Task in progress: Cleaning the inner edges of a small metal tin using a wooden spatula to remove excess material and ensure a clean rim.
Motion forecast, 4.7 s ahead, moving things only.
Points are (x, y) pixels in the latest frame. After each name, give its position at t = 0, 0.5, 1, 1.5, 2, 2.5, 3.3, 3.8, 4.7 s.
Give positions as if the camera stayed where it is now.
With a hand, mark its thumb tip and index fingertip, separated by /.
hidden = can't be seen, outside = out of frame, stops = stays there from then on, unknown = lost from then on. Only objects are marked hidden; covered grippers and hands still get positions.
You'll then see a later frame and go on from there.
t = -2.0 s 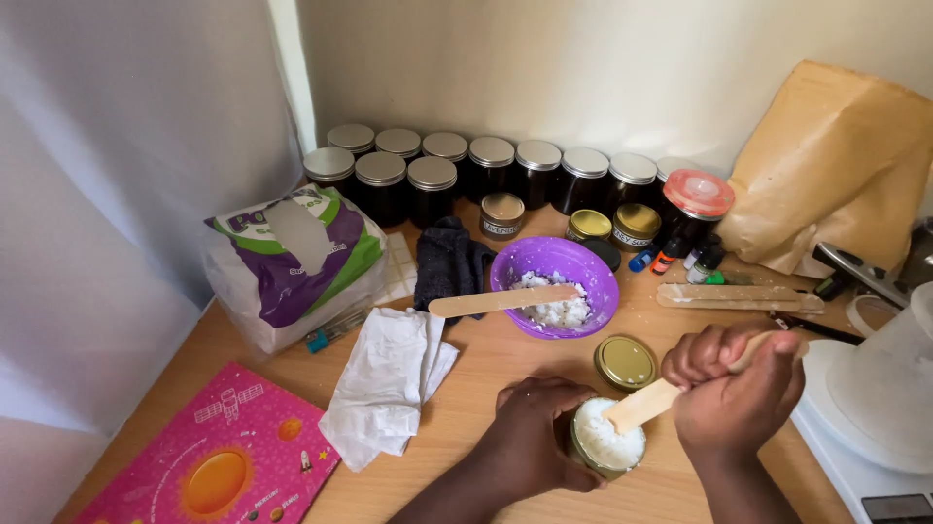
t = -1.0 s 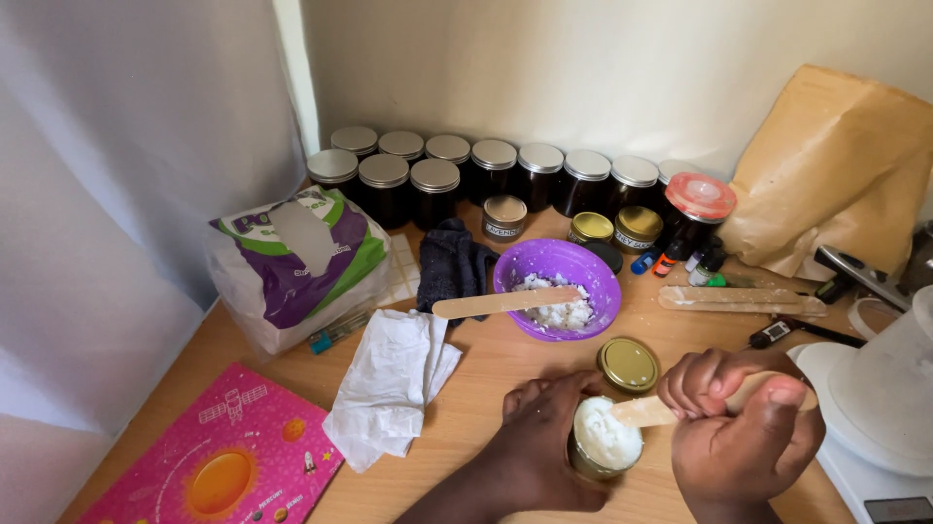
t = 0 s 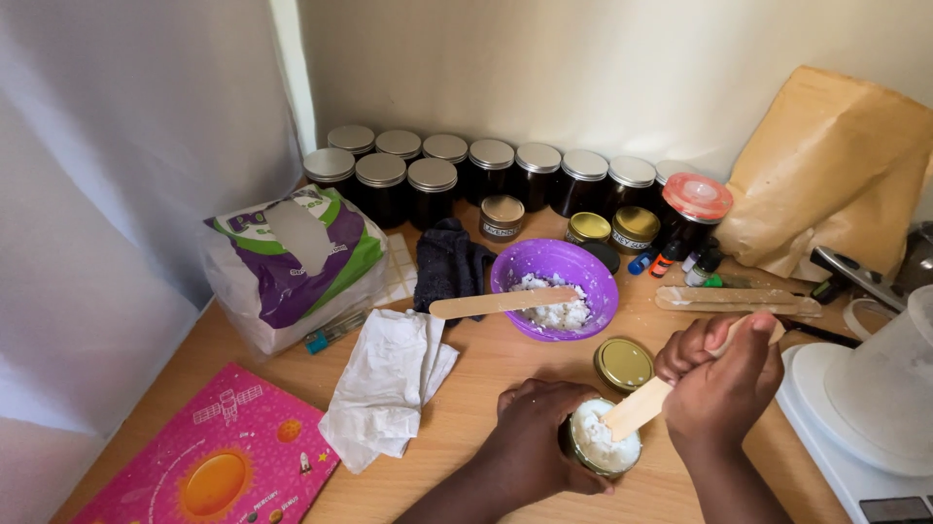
flat wooden spatula: (685, 378) (702, 380) (713, 398) (685, 396) (682, 372) (710, 386) (690, 409) (681, 395) (694, 376)
left hand: (609, 500)/(608, 406) (588, 488)/(588, 364) (612, 495)/(597, 406) (607, 497)/(610, 403) (608, 501)/(607, 408) (610, 489)/(590, 382) (598, 492)/(602, 407) (602, 497)/(607, 408) (584, 486)/(588, 378)
right hand: (773, 312)/(716, 352) (799, 316)/(740, 359) (794, 374)/(732, 399) (756, 383)/(693, 394) (767, 304)/(719, 347) (820, 351)/(738, 375) (755, 407)/(692, 413) (746, 380)/(688, 396) (803, 324)/(735, 359)

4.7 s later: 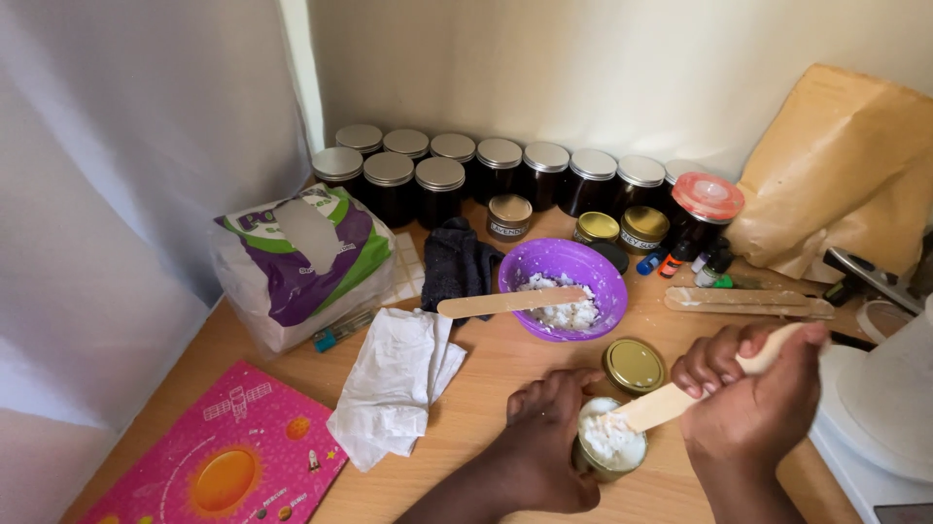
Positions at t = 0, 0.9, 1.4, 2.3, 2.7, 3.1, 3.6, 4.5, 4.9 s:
flat wooden spatula: (706, 380) (686, 404) (686, 375) (696, 417) (681, 390) (697, 381) (711, 410) (701, 381) (713, 385)
left hand: (593, 489)/(598, 381) (611, 495)/(612, 403) (612, 496)/(616, 408) (615, 495)/(608, 401) (615, 496)/(614, 406) (617, 494)/(617, 408) (623, 503)/(610, 414) (616, 502)/(614, 409) (600, 489)/(598, 375)
right hand: (819, 329)/(748, 363) (756, 400)/(695, 407) (772, 307)/(720, 349) (762, 417)/(695, 414) (743, 361)/(691, 384) (781, 314)/(732, 355) (788, 396)/(719, 408) (786, 322)/(726, 357) (817, 325)/(746, 365)

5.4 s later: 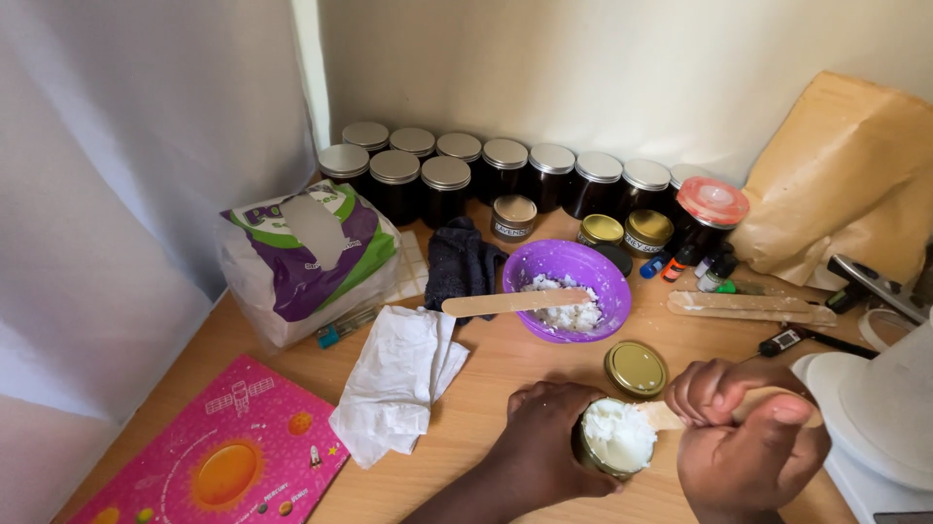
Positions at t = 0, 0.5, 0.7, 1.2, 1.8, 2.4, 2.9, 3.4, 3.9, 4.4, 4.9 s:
flat wooden spatula: (720, 410) (693, 396) (702, 378) (730, 396) (700, 424) (697, 404) (708, 378) (729, 397) (723, 409) (724, 406) (706, 423)
left hand: (617, 492)/(613, 405) (616, 495)/(620, 405) (614, 497)/(615, 404) (598, 481)/(603, 364) (616, 497)/(618, 403) (614, 493)/(613, 401) (619, 494)/(618, 405) (622, 496)/(602, 386) (616, 483)/(621, 401) (621, 510)/(616, 412) (617, 510)/(617, 417)
right hand: (796, 407)/(723, 410) (753, 371)/(698, 392) (791, 325)/(722, 357) (827, 359)/(748, 387) (755, 435)/(696, 423) (754, 399)/(697, 405) (799, 314)/(734, 357) (850, 384)/(753, 393) (831, 413)/(735, 408) (816, 400)/(737, 415) (777, 434)/(709, 429)

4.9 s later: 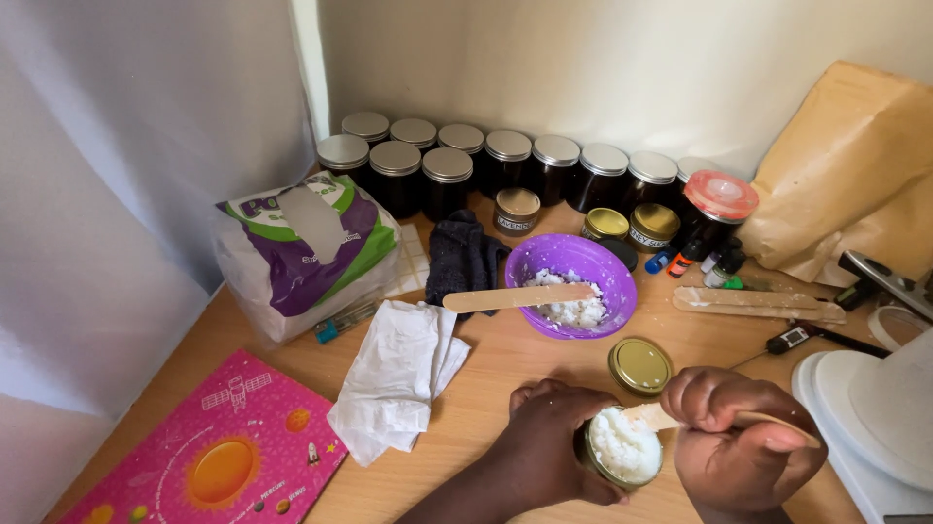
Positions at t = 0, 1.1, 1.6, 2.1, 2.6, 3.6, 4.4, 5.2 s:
flat wooden spatula: (714, 424) (716, 385) (726, 420) (699, 401) (708, 381) (750, 401) (710, 401) (742, 392)
left hand: (619, 509)/(621, 414) (604, 499)/(603, 367) (621, 502)/(617, 406) (617, 502)/(621, 404) (619, 500)/(626, 406) (613, 487)/(615, 398) (606, 504)/(619, 412) (614, 497)/(602, 381)
right hand: (790, 436)/(716, 429) (814, 342)/(737, 369) (819, 422)/(732, 418) (765, 399)/(704, 407) (804, 331)/(732, 365) (873, 402)/(767, 403) (777, 384)/(711, 400) (858, 365)/(766, 381)

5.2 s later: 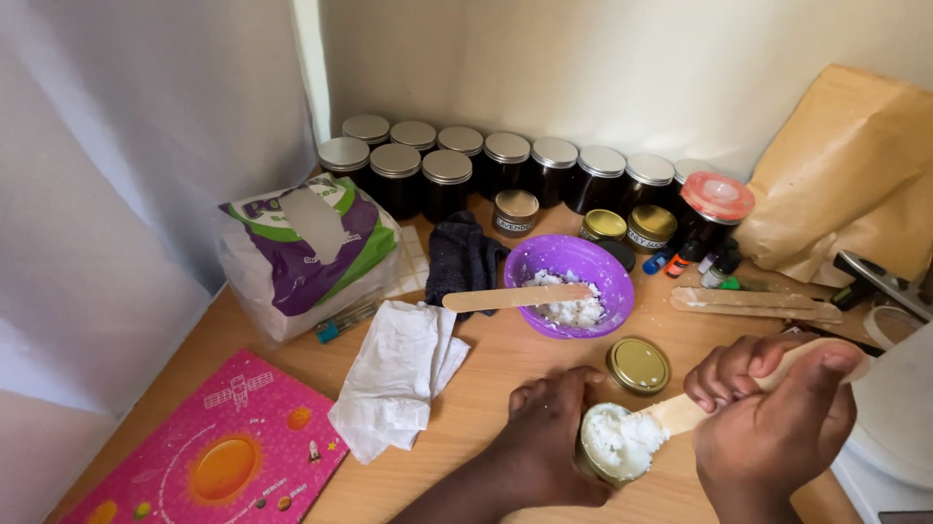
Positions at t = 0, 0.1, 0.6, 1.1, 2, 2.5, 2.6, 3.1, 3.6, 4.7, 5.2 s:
small round gold metal tin of white wax: (614, 445) (617, 444) (616, 447) (615, 444) (620, 444) (618, 446) (619, 445) (622, 447) (619, 408) (597, 251) (592, 250)
flat wooden spatula: (738, 392) (749, 393) (712, 411) (696, 377) (747, 392) (688, 391) (689, 384) (702, 371) (736, 344) (709, 297) (690, 295)
left hand: (612, 496)/(601, 381) (594, 500)/(609, 388) (619, 498)/(615, 410) (616, 506)/(614, 417) (620, 507)/(604, 409) (615, 507)/(614, 417) (615, 508)/(615, 413) (615, 509)/(615, 409) (627, 464)/(606, 370) (558, 248)/(623, 221) (553, 245)/(622, 223)
right hand: (849, 364)/(761, 380) (859, 378)/(766, 391) (776, 400)/(711, 403) (771, 320)/(711, 355) (839, 366)/(753, 381) (732, 363)/(681, 384) (738, 340)/(687, 370) (764, 308)/(717, 341) (786, 302)/(751, 310) (731, 298)/(713, 297) (712, 294)/(706, 297)

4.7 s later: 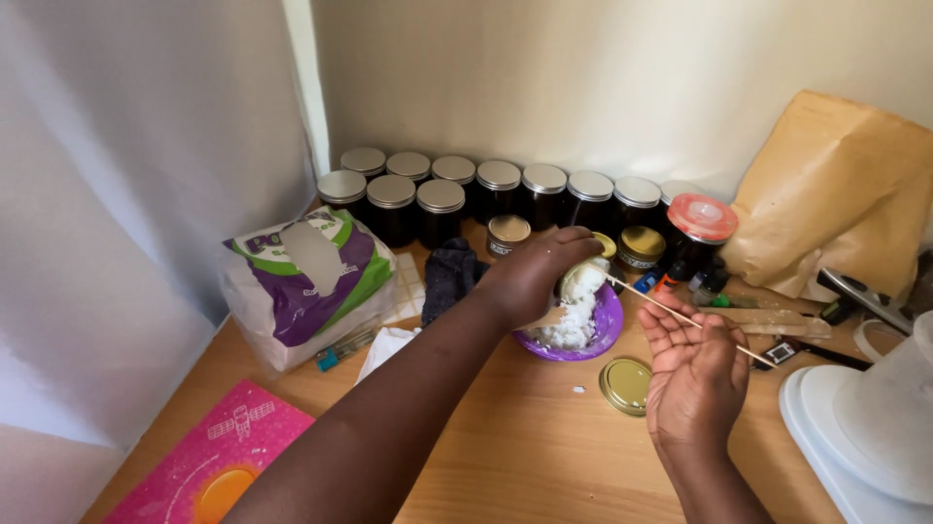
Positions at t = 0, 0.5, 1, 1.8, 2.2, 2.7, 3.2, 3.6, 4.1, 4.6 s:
small round gold metal tin of white wax: (582, 277) (576, 276) (585, 273) (577, 275) (568, 269) (598, 403) (595, 467) stops
flat wooden spatula: (688, 320) (668, 319) (677, 320) (671, 323) (679, 315) (659, 333) (669, 338) (667, 339) (677, 337) (663, 338)
left hand: (545, 274)/(605, 247) (540, 272)/(603, 250) (566, 266)/(618, 253) (544, 270)/(604, 254) (529, 263)/(599, 226) (619, 472)/(584, 364) (574, 402)/(570, 402) (578, 390)/(556, 404) (562, 334)/(560, 351) (494, 336)/(475, 306)
right hand: (709, 320)/(691, 321) (688, 318)/(683, 321) (684, 307)/(680, 316) (668, 321)/(674, 326) (715, 304)/(677, 302) (682, 336)/(684, 330) (693, 338)/(697, 336) (692, 342)/(695, 335) (706, 331)/(701, 333) (673, 346)/(675, 331)

